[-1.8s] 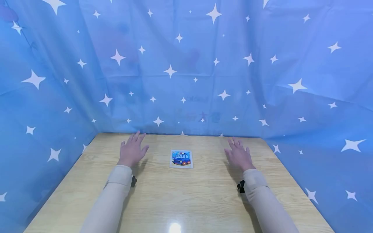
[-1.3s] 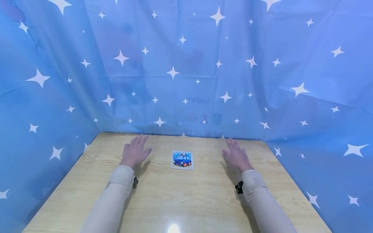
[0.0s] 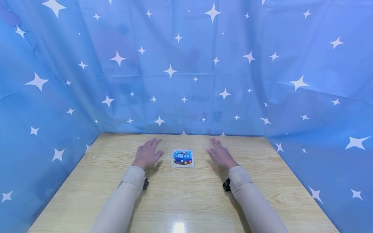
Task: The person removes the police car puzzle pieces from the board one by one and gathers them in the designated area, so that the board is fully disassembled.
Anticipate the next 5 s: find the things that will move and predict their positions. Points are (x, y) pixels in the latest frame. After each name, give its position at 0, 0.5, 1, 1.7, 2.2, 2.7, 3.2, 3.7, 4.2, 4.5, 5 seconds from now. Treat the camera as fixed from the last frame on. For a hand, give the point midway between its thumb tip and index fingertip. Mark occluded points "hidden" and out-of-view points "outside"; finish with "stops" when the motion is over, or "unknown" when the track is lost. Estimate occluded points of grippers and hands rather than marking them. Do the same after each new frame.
left hand: (166, 145) (171, 147) (174, 149) (176, 150) (177, 154) stops
right hand: (214, 143) (210, 145) (203, 147) (198, 151) (195, 155) stops

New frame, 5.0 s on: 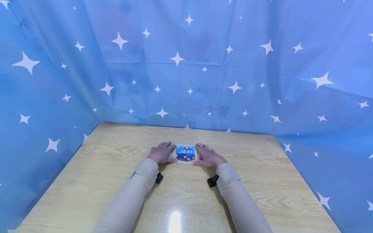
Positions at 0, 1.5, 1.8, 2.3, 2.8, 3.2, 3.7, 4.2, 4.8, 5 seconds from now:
right hand: (198, 153) (197, 152) (197, 149) (198, 147) (198, 149) (197, 147) stops

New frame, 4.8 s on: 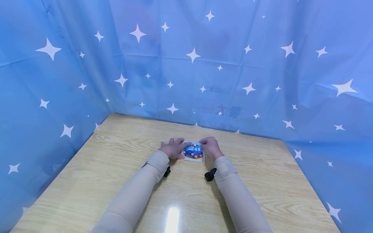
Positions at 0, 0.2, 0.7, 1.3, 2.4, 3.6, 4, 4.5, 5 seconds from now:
light blue corner puzzle piece: (199, 146) (199, 146) (199, 146) (199, 146) (200, 146) (200, 145) (199, 145) (204, 145) (208, 145)
right hand: (205, 144) (205, 144) (205, 143) (206, 143) (206, 143) (205, 143) (206, 142) (210, 143) (215, 142)

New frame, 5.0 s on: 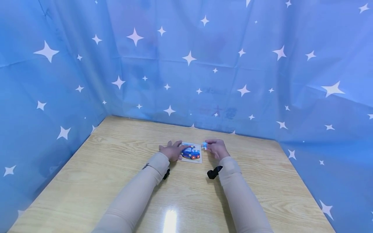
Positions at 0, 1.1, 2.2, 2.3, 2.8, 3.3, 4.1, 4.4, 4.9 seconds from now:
light blue corner puzzle piece: (205, 146) (212, 148) (217, 148) stops
right hand: (211, 143) (218, 145) (224, 146) (224, 145) (224, 146) (224, 146) (211, 143) (205, 143) (201, 144)

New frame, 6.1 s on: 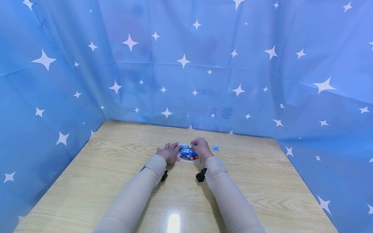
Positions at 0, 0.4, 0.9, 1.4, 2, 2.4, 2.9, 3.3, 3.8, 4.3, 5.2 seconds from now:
blue and white edge puzzle piece: (189, 147) (188, 147) (188, 147) (188, 146) (190, 146) (195, 145) (199, 145) (203, 145) (207, 146) (214, 147) (223, 148)
right hand: (195, 145) (194, 144) (194, 145) (194, 145) (197, 144) (201, 144) (206, 144) (210, 144) (215, 145) (221, 146) (230, 147)

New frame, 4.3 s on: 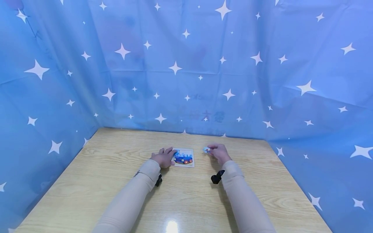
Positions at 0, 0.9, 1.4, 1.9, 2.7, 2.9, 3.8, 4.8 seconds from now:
blue and white edge puzzle piece: (207, 150) (216, 150) (219, 151) (220, 152) stops
right hand: (214, 149) (223, 149) (227, 149) (227, 150) (227, 150) (227, 150) (228, 152) (229, 153)

